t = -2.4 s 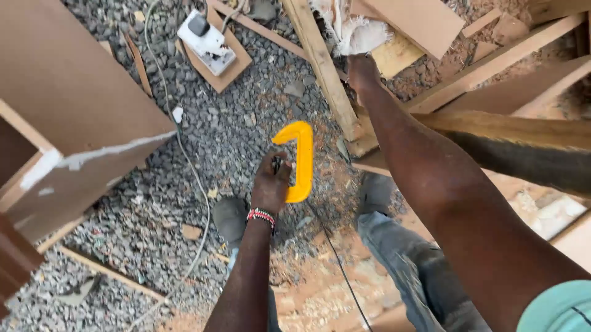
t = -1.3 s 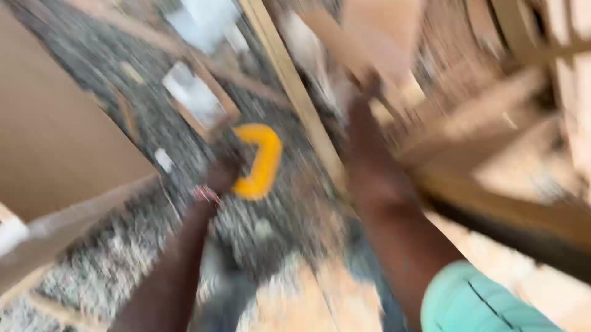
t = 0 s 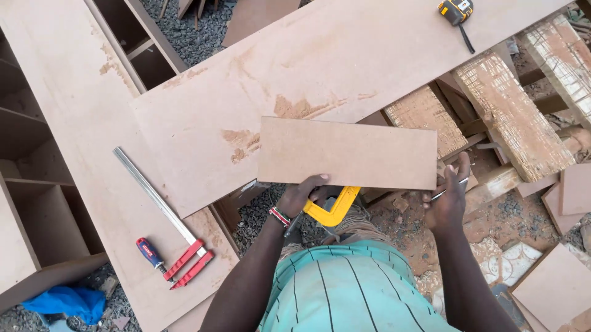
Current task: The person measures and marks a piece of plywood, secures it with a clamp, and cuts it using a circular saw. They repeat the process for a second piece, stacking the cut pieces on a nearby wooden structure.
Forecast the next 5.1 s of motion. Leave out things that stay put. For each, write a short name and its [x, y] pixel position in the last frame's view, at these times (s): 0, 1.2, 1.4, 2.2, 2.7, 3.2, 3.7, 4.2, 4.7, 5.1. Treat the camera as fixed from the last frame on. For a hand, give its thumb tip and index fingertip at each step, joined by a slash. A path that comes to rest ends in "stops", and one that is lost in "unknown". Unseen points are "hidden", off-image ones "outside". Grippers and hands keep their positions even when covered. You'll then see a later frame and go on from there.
yellow C-clamp: [334, 212] [272, 93] [322, 68] [392, 46] stops
narrow plywood strip: [347, 154] [317, 72] [300, 51] [319, 76] [317, 78] stops
pencil: [449, 189] [355, 119] [336, 105] [415, 43] [340, 72] stops
left hand: [324, 183]/[324, 192] [257, 92]/[269, 87] [307, 75]/[323, 74] [310, 101]/[294, 77] [318, 114]/[301, 75] stops
right hand: [451, 168]/[463, 152] [346, 111]/[349, 138] [345, 80]/[322, 114] [412, 45]/[416, 46] [327, 81]/[344, 67] [324, 83]/[340, 72] stops

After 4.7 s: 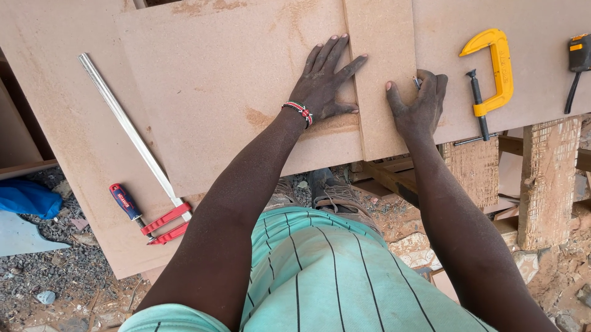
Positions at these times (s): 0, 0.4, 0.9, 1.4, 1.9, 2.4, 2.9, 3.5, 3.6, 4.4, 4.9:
yellow C-clamp: [501, 71] [501, 71] [501, 71] [501, 71] [501, 71] [501, 71] [497, 61] [507, 72] [518, 86] [491, 178] [475, 203]
narrow plywood strip: [382, 70] [383, 71] [383, 71] [384, 70] [384, 67] [382, 70] [390, 61] stops
pencil: [416, 82] [417, 82] [417, 81] [418, 80] [417, 81] [417, 82] [423, 63] stops
left hand: [359, 114]/[364, 56] [359, 115]/[364, 56] [358, 113]/[364, 55] [358, 112]/[364, 54] [359, 114]/[364, 54] [357, 113]/[363, 55] [348, 95]/[340, 49] [373, 109]/[355, 75] [401, 113]/[389, 75] [482, 165]/[524, 139] [457, 189]/[505, 155]
right hand: [390, 85]/[416, 75] [391, 85]/[416, 75] [391, 83]/[416, 74] [391, 84]/[417, 74] [391, 85]/[417, 73] [391, 84]/[416, 73] [477, 98]/[484, 77] [479, 102]/[482, 96] [504, 98]/[497, 98] [472, 168]/[475, 156] [439, 184]/[437, 168]

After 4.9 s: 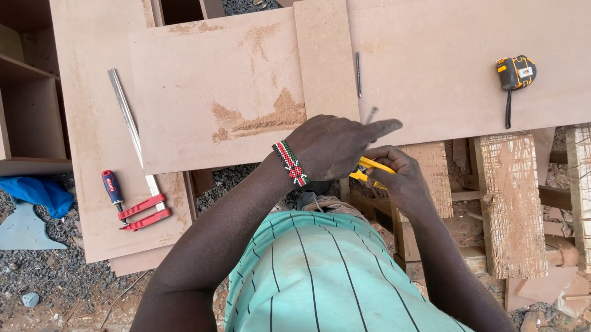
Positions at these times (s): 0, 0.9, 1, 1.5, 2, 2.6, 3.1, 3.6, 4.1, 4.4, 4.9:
yellow C-clamp: [373, 167] [349, 173] [351, 166] [351, 153] [351, 148] hidden hidden hidden [355, 145] [352, 139] [355, 148]
left hand: [357, 153]/[394, 122] [369, 150]/[383, 108] [364, 151]/[374, 101] [359, 116]/[357, 71] [357, 116]/[351, 75] [397, 137]/[393, 101] [397, 144]/[392, 105] [389, 144]/[397, 109] [342, 145]/[362, 117] [332, 119]/[344, 118] [410, 99]/[389, 118]
right hand: [368, 171]/[366, 156] [346, 158]/[351, 150] [345, 156]/[352, 150] [343, 151]/[351, 138] [344, 141]/[350, 133] [337, 137]/[344, 129] [360, 139]/[362, 134] [393, 155]/[378, 142] [349, 148]/[360, 135] [348, 153]/[360, 136] [345, 153]/[348, 145]

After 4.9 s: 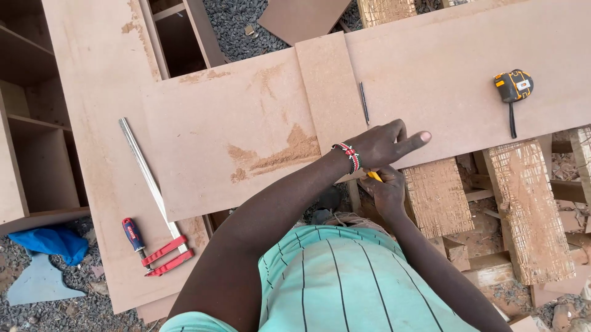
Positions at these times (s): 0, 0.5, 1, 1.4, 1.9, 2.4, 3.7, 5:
orange circular saw: hidden hidden outside outside outside outside [298, 234] [294, 223]
left hand: [426, 132]/[404, 145] [427, 179]/[397, 175] [419, 133]/[393, 138] outside outside outside [276, 192]/[279, 177] [273, 182]/[277, 164]
right hand: [360, 177]/[363, 169] [352, 163]/[352, 154] [368, 241]/[385, 226] outside outside outside [276, 280]/[292, 273] [263, 268]/[278, 256]

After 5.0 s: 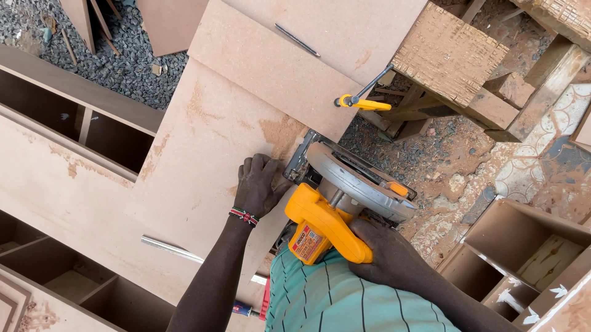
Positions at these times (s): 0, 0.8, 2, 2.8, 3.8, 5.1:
orange circular saw: [340, 203] [330, 196] [310, 186] [273, 163] [224, 132] [160, 99]
left hand: [292, 184]/[281, 166] [285, 181]/[274, 159] [174, 132]/[168, 142] [166, 127]/[162, 151] [169, 122]/[177, 132] [182, 146]/[184, 141]
right hand: [350, 263]/[352, 243] [342, 257]/[342, 238] [322, 246]/[319, 227] [282, 218]/[276, 195] [226, 187]/[227, 169] [156, 139]/[160, 125]

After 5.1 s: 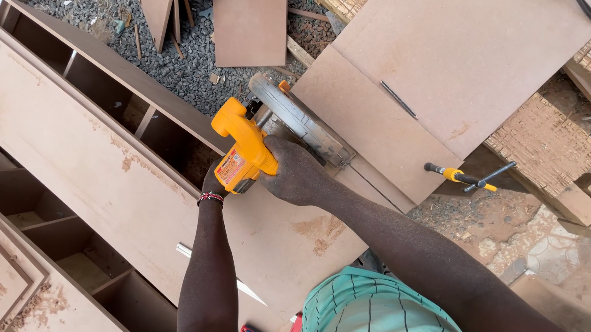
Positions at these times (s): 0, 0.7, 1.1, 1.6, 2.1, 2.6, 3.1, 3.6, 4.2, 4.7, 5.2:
orange circular saw: [268, 136] [251, 155] [357, 192] outside [584, 136] [590, 127] outside outside outside outside hidden
square plywood piece: [286, 244] [268, 246] [235, 219] [267, 233] [297, 281] [311, 306] [320, 322] [341, 327] outside outside [319, 313]
left hand: [245, 167]/[244, 161] [232, 178]/[226, 181] [203, 177]/[208, 195] [204, 204]/[209, 224] [229, 268]/[232, 288] [244, 299]/[252, 320] [248, 299]/[258, 325] [273, 301]/[272, 314] [291, 305]/[283, 303] [309, 331]/[289, 312] outside
right hand: [256, 173]/[259, 159] [244, 181]/[245, 169] [510, 318]/[484, 237] outside outside outside outside outside [415, 264]/[399, 250] [399, 330]/[386, 305] [359, 320]/[347, 293]

